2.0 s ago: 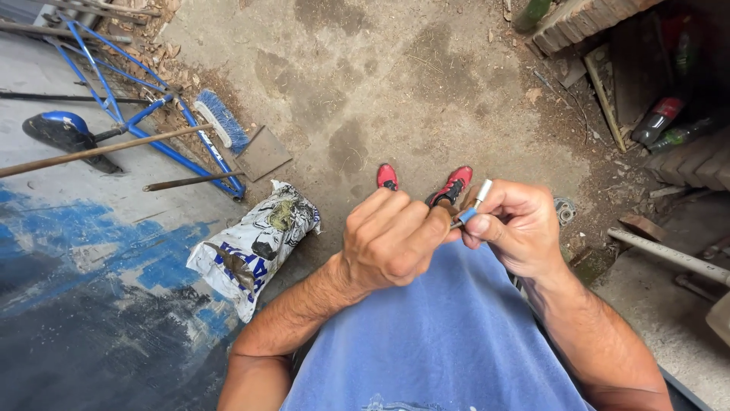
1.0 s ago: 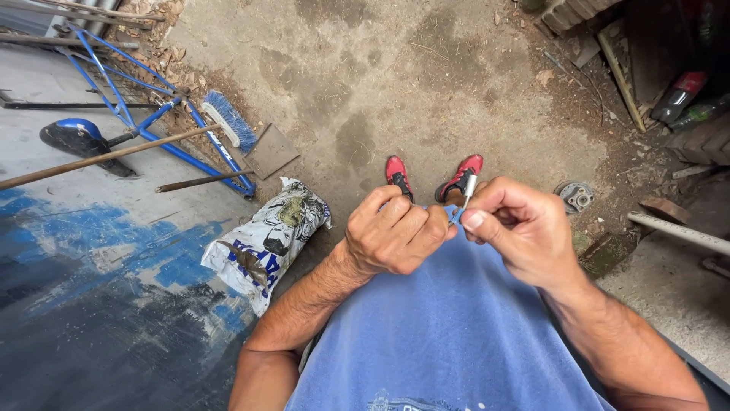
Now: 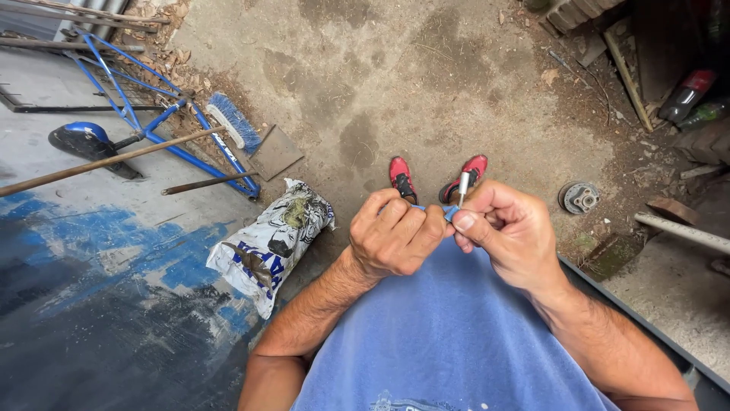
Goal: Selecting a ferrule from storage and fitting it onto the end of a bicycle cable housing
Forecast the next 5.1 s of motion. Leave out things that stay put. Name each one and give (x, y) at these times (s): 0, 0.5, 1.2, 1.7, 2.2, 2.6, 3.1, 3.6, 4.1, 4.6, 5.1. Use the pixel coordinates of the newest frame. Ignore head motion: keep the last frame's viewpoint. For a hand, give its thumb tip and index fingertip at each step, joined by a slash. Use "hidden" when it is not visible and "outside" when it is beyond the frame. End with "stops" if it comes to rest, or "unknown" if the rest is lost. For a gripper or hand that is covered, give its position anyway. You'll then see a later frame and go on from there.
curved metal brake cable guide tube with blue fitting: (461, 199) (465, 203) (466, 214) (497, 162) (502, 152) (511, 157) (514, 176) (517, 153) (520, 161) (511, 175) (522, 173)
left hand: (428, 212)/(436, 214) (441, 239)/(454, 153) (443, 196)/(450, 185) (462, 222)/(459, 177) (464, 191)/(464, 185) (462, 198)/(468, 193) (463, 205)/(470, 231) (451, 185)/(465, 185) (456, 193)/(467, 182) (472, 199)/(480, 223) (465, 187)/(467, 177)
right hand: (457, 218)/(462, 227) (472, 207)/(476, 211) (480, 242)/(482, 243) (493, 193)/(490, 197) (482, 196)/(485, 184) (488, 207)/(489, 193) (483, 208)/(486, 195) (487, 193)/(496, 189) (490, 188)/(494, 184) (500, 194)/(489, 188) (504, 186)/(504, 178)

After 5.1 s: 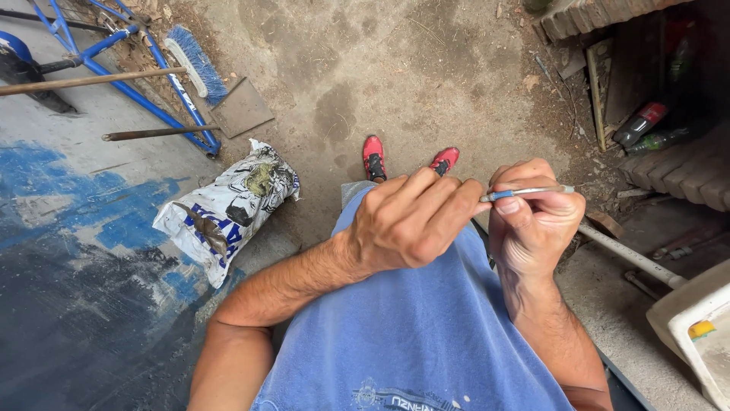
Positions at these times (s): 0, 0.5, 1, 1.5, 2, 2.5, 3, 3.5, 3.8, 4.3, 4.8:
curved metal brake cable guide tube with blue fitting: (528, 191) (546, 211) (534, 213) (535, 193) (496, 185) (489, 179) (483, 170) (479, 169) (475, 171) (469, 182) (474, 184)
left hand: (478, 201)/(479, 189) (480, 214)/(484, 210) (473, 215)/(472, 220) (476, 219)/(462, 232) (460, 210)/(449, 230) (452, 204)/(440, 229) (453, 201)/(440, 227) (454, 208)/(445, 231) (454, 210)/(433, 234) (438, 216)/(410, 233) (460, 215)/(458, 211)
right hand: (501, 197)/(501, 188) (505, 205)/(502, 198) (488, 208)/(489, 198) (526, 190)/(528, 184) (479, 199)/(477, 195) (472, 197)/(472, 195) (468, 198)/(468, 200) (465, 203)/(469, 200) (458, 209)/(458, 205) (468, 200)/(461, 197) (460, 206)/(461, 207)

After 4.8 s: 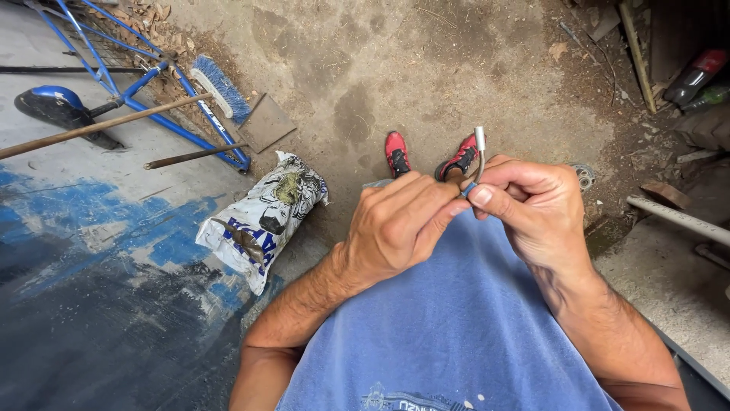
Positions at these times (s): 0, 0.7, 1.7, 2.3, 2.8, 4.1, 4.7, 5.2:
curved metal brake cable guide tube with blue fitting: (480, 168) (492, 201) (472, 193) (452, 202) (448, 208) (480, 177) (470, 181) (459, 184)
left hand: (464, 201)/(464, 198) (460, 221)/(455, 210) (450, 230)/(456, 185) (436, 186)/(449, 182) (428, 209)/(440, 199) (452, 201)/(451, 199) (437, 203)/(437, 204) (432, 206)/(435, 205)
right hand: (471, 192)/(473, 193) (502, 193)/(493, 195) (462, 218)/(466, 208) (464, 224)/(469, 205) (476, 217)/(481, 196) (485, 215)/(470, 198) (476, 222)/(452, 206) (474, 214)/(447, 205)

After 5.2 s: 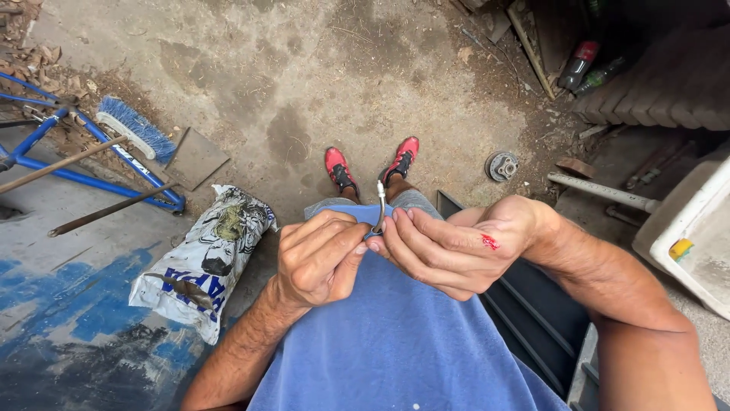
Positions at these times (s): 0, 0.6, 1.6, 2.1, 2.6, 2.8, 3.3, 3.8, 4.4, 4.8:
curved metal brake cable guide tube with blue fitting: (382, 210) (396, 194) (384, 182) (416, 169) (465, 164) (464, 173) (404, 195) (348, 140) (382, 45) outside
left hand: (361, 235)/(366, 231) (375, 223)/(378, 219) (368, 217)/(371, 211) (399, 211)/(400, 204) (452, 212)/(443, 201) (447, 205)/(444, 212) (387, 243)/(385, 226) (319, 179)/(330, 165) (367, 74)/(383, 69) outside
right hand: (398, 240)/(373, 234) (414, 240)/(390, 220) (400, 215)/(385, 205) (426, 203)/(416, 199) (490, 192)/(470, 190) (484, 197)/(470, 200) (426, 201)/(416, 202) (363, 140)/(362, 138) (404, 79)/(402, 52) outside

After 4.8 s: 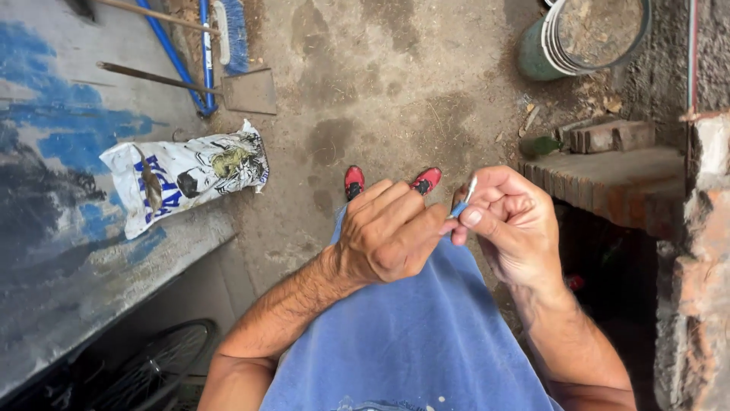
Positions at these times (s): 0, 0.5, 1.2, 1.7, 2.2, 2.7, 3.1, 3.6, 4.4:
curved metal brake cable guide tube with blue fitting: (463, 203) (453, 201) (375, 197) (359, 212) (348, 218) (349, 234) (347, 227) (339, 222) (344, 211)
left hand: (449, 219)/(444, 223) (435, 220)/(433, 218) (343, 212)/(362, 229) (324, 229)/(341, 238) (320, 241)/(334, 235) (317, 251)/(335, 254) (316, 237)/(331, 259) (310, 235)/(329, 260) (302, 220)/(312, 216)
right hand: (466, 214)/(470, 196) (454, 198)/(446, 202) (382, 189)/(376, 196) (367, 205)/(366, 215) (356, 207)/(357, 221) (347, 237)/(353, 236) (352, 222)/(351, 225) (348, 214)/(351, 223) (352, 204)/(356, 210)

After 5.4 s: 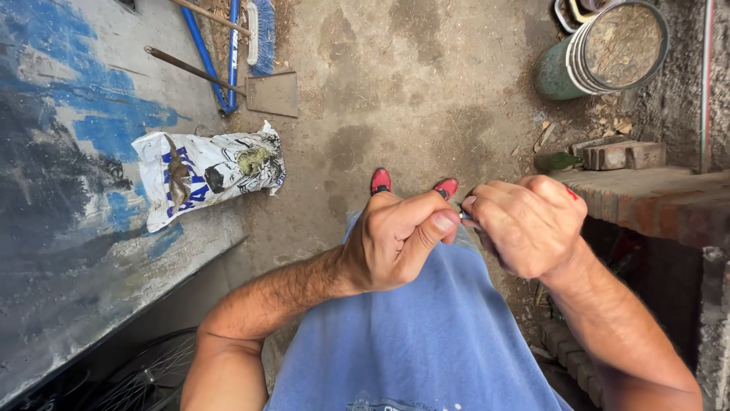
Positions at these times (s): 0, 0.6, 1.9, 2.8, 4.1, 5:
curved metal brake cable guide tube with blue fitting: (462, 215) (467, 241) (471, 231) (460, 212) (450, 213) (437, 205)
left hand: (451, 210)/(450, 238) (472, 250)/(442, 231) (475, 223)/(454, 236) (458, 203)/(435, 227) (430, 208)/(431, 219) (417, 190)/(438, 197)
right hand: (469, 226)/(469, 204) (475, 247)/(460, 265) (483, 219)/(470, 265) (468, 216)/(464, 204) (466, 220)/(470, 209) (464, 207)/(434, 243)

